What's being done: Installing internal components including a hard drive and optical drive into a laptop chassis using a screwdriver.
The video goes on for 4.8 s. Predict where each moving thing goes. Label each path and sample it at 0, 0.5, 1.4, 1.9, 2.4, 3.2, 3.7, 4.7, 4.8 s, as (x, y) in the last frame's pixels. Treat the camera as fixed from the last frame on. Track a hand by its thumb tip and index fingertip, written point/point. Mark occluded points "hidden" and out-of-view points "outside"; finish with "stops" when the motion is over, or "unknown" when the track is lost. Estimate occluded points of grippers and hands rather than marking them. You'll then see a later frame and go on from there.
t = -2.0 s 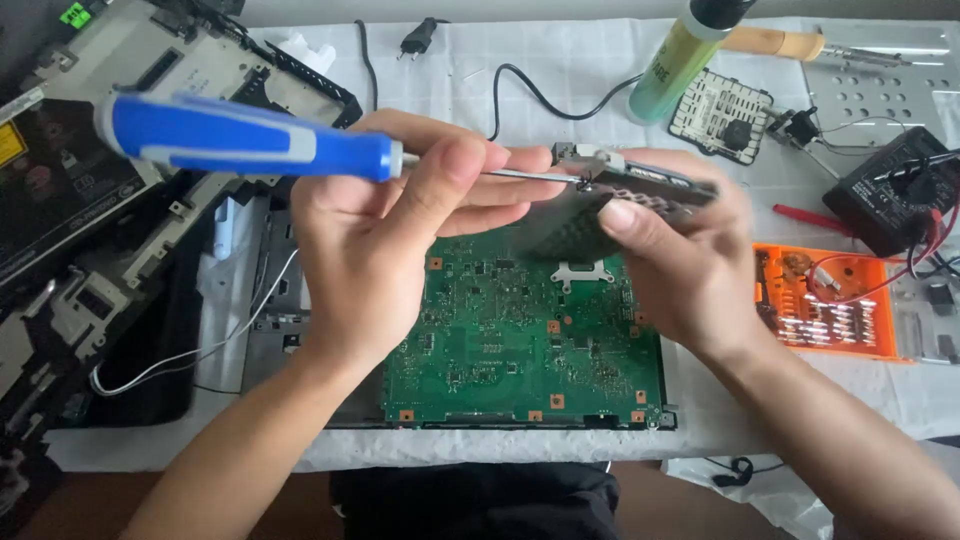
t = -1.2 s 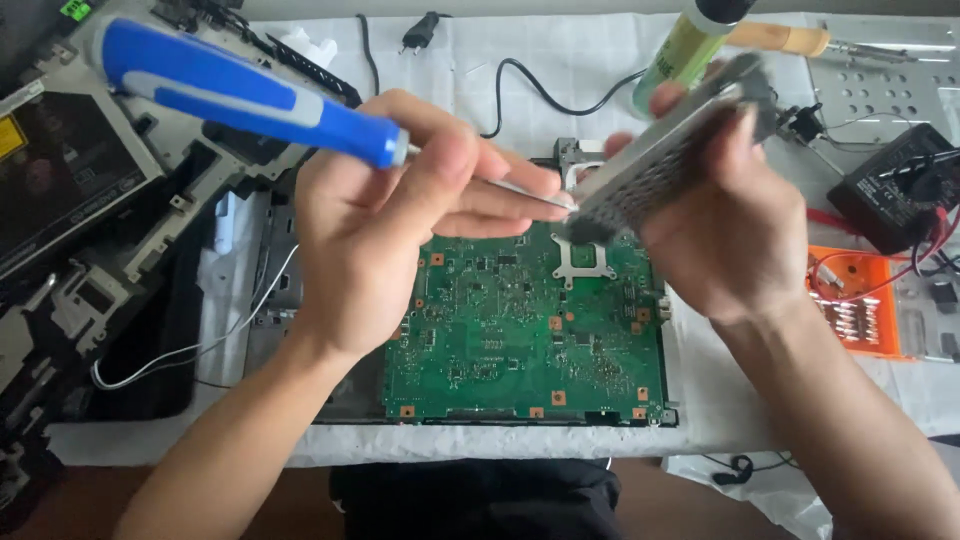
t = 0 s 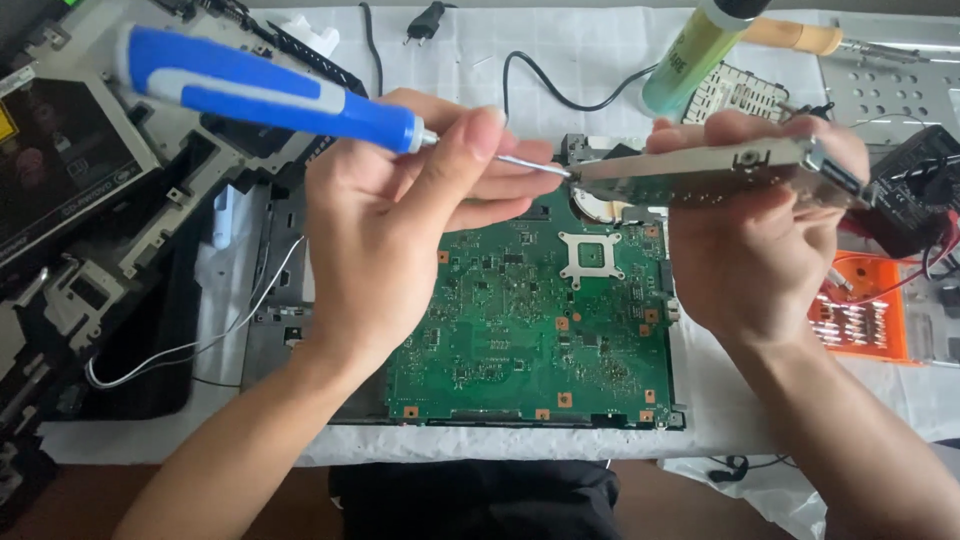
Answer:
blue-handled screwdriver: (338, 114) (362, 106) (537, 159) stops
hard drive in perforated metal caddy: (713, 172) (678, 154) (576, 195) (578, 180) (552, 211) (436, 291) (410, 326) (429, 353) (423, 359)
left hand: (487, 132)/(501, 139) (518, 162)/(535, 174) (433, 267)/(429, 232) (472, 330)/(463, 254) (512, 318)/(466, 205) (354, 317)/(360, 234) (331, 344)/(339, 361) (377, 412)/(413, 379) (434, 427)/(425, 352)
right hand: (776, 200)/(801, 141) (738, 126)/(681, 81) (626, 153)/(600, 135) (624, 138)/(607, 147) (597, 190)/(560, 139) (514, 303)/(479, 227) (497, 344)/(464, 299) (519, 329)/(500, 325) (510, 343)/(492, 325)

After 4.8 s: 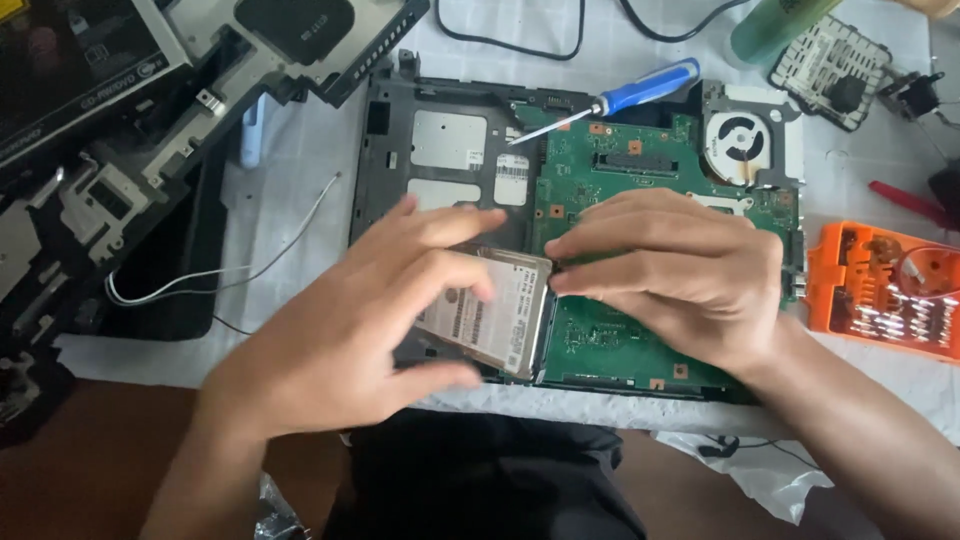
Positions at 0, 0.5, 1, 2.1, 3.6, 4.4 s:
hard drive in perforated metal caddy: (480, 309) (399, 311) (377, 314) (413, 319) (433, 318) (414, 309)
left hand: (480, 381)/(483, 302) (407, 363)/(421, 300) (380, 373)/(397, 314) (345, 312)/(358, 286) (451, 366)/(455, 257) (316, 161)/(286, 127)
right hand: (583, 301)/(560, 279) (536, 303)/(531, 268) (540, 297)/(531, 270) (536, 393)/(474, 273) (536, 304)/(526, 245) (562, 251)/(547, 220)

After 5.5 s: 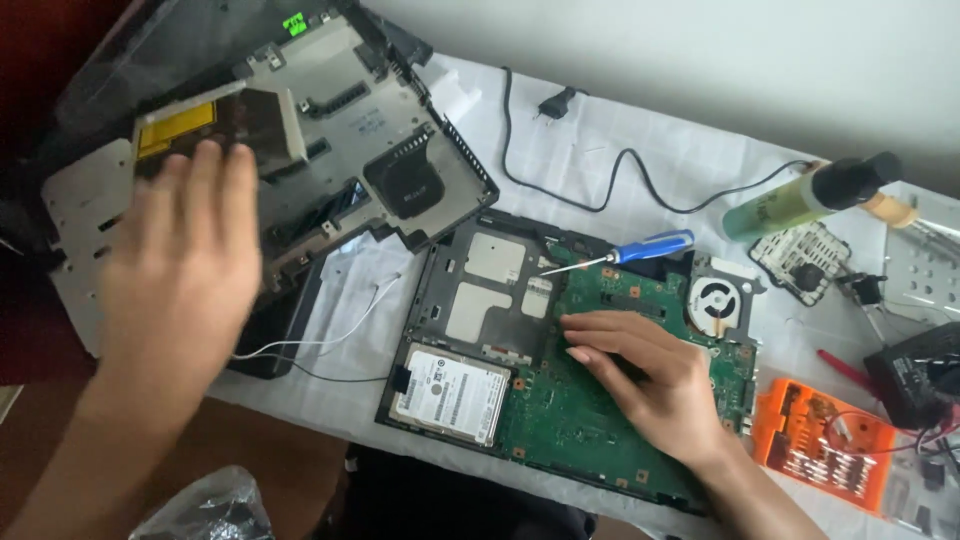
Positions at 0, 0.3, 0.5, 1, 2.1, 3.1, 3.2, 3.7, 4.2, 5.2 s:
blue-handled screwdriver: (627, 252) (627, 252) (627, 252) (627, 252) (635, 265) (667, 265) (663, 266) (644, 277) (641, 279) (636, 273)
slim optical drive: (222, 135) (317, 176) (382, 204) (427, 336) (433, 296) (462, 299) (468, 300) (476, 303) stops
right hand: (577, 356)/(570, 340) (584, 348)/(573, 331) (571, 359)/(569, 313) (536, 407)/(526, 340) (657, 257)/(641, 239) (658, 274)/(647, 281) (655, 275)/(641, 280) (635, 285)/(625, 279) (631, 287)/(622, 278) (625, 283)/(621, 273)

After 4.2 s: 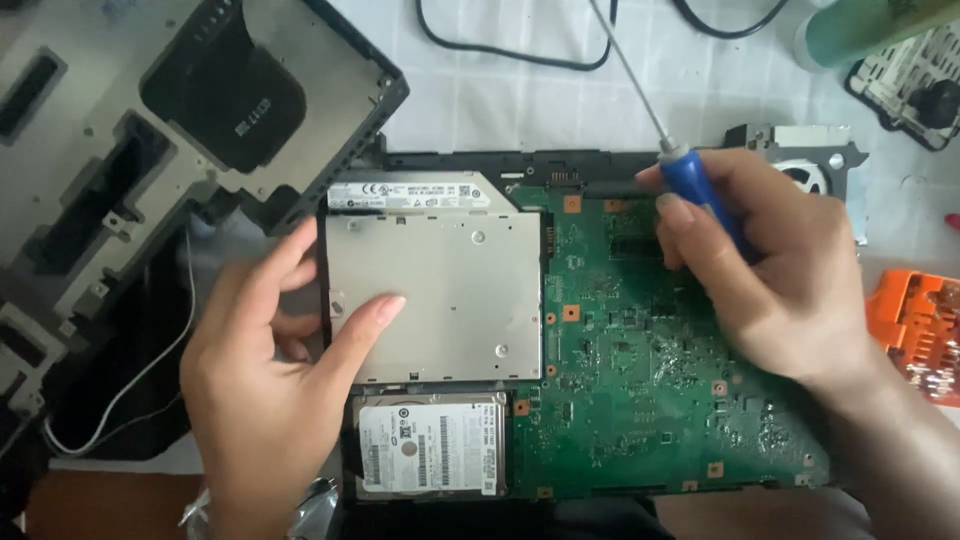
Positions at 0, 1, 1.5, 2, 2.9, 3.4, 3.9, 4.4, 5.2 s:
blue-handled screwdriver: (687, 180) (678, 175) (678, 178) (682, 180) (751, 146) (738, 150) (731, 153) (722, 158) (740, 189)
slim optical drive: (434, 282) (436, 275) (436, 274) (446, 289) (443, 301) (441, 278) (395, 283) (389, 283) (650, 357)
left hand: (391, 301)/(310, 225) (385, 300)/(322, 296) (378, 331)/(325, 278) (512, 350)/(503, 221) (379, 308)/(343, 248) (337, 281)/(320, 236) (269, 279)/(270, 239) (328, 280)/(313, 273) (623, 411)/(544, 275)
right hand: (677, 204)/(654, 183) (667, 198)/(654, 178) (664, 208)/(654, 185) (667, 215)/(655, 190) (742, 169)/(702, 158) (723, 176)/(691, 159) (725, 174)/(691, 158) (719, 180)/(684, 167) (672, 226)/(750, 222)

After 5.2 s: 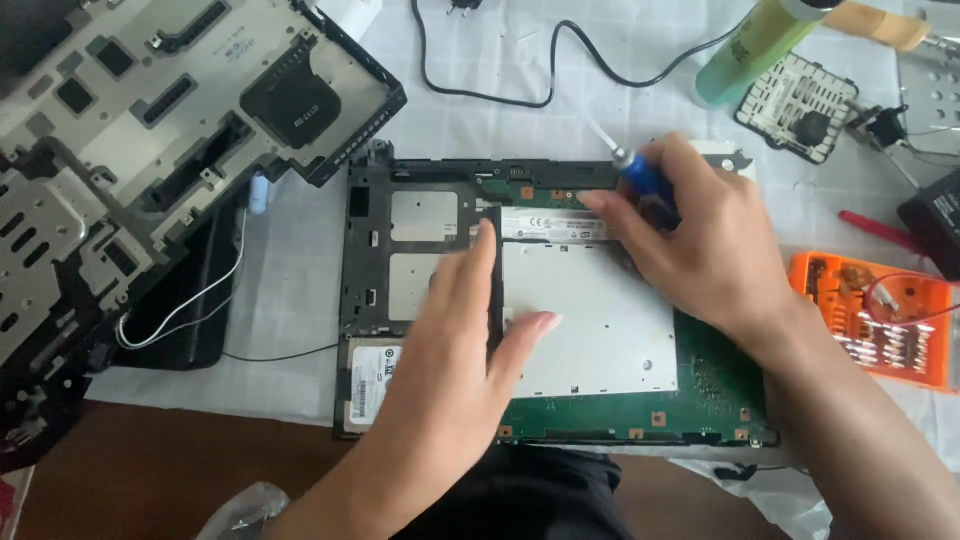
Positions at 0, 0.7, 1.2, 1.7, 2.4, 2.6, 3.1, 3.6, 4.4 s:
blue-handled screwdriver: (639, 174) (642, 180) (555, 241) (386, 226) (306, 273) (292, 282) (289, 293) (286, 301) (286, 302)
green spray bottle with black cap: (758, 42) (758, 42) (758, 42) (758, 42) (607, 174) (576, 164) (568, 167) (566, 155) (561, 186)
left hand: (547, 318)/(490, 222) (452, 232)/(490, 213) (447, 271)/(431, 182) (378, 169)/(436, 111) (323, 276)/(329, 252) (311, 261)/(317, 256) (300, 260)/(305, 261) (300, 264)/(307, 263) (293, 265)/(306, 267)
right hand: (593, 202)/(651, 199) (602, 194)/(649, 193) (545, 267)/(538, 218) (756, 6)/outside (540, 222)/(509, 156) (490, 224)/(493, 181) (423, 197)/(501, 197) (430, 176)/(496, 183) (396, 235)/(480, 226)

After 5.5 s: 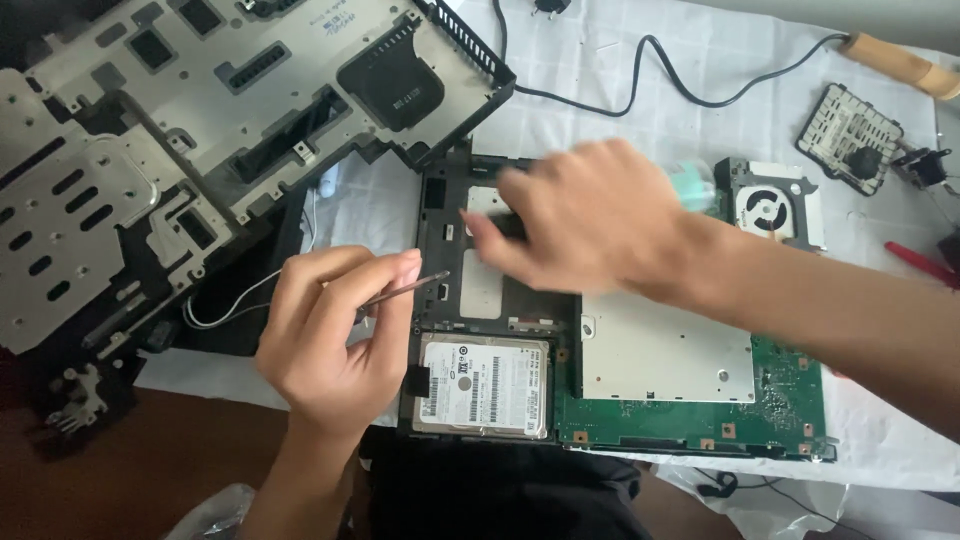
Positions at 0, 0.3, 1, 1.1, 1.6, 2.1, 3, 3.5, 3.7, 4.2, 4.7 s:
blue-handled screwdriver: (384, 297) (386, 296) (387, 294) (389, 289) (426, 252) (464, 214) (874, 197) (708, 180) (662, 176) (574, 167) (708, 198)
slim optical drive: (666, 327) (673, 370) (677, 364) stops
green spray bottle with black cap: (615, 204) (673, 224) (717, 102) (734, 65) (760, 91) (744, 85) (755, 80) stops
left hand: (402, 253)/(408, 256) (403, 252)/(411, 255) (409, 246)/(415, 255) (413, 248)/(416, 253) (427, 210)/(433, 204) (508, 195)/(510, 185) outside outside/(945, 215) (901, 270)/(852, 240) (858, 340)/(826, 291) (698, 518)/(781, 370)
right hand: (469, 219)/(553, 234) (562, 243)/(616, 259) (659, 96)/(677, 56) (680, 42)/(713, 48) (715, 66)/(771, 26) (687, 77)/(749, 33) (781, 259)/(751, 259) (666, 283)/(648, 245) (685, 278)/(649, 233) (648, 298)/(701, 183) (717, 229)/(697, 222)

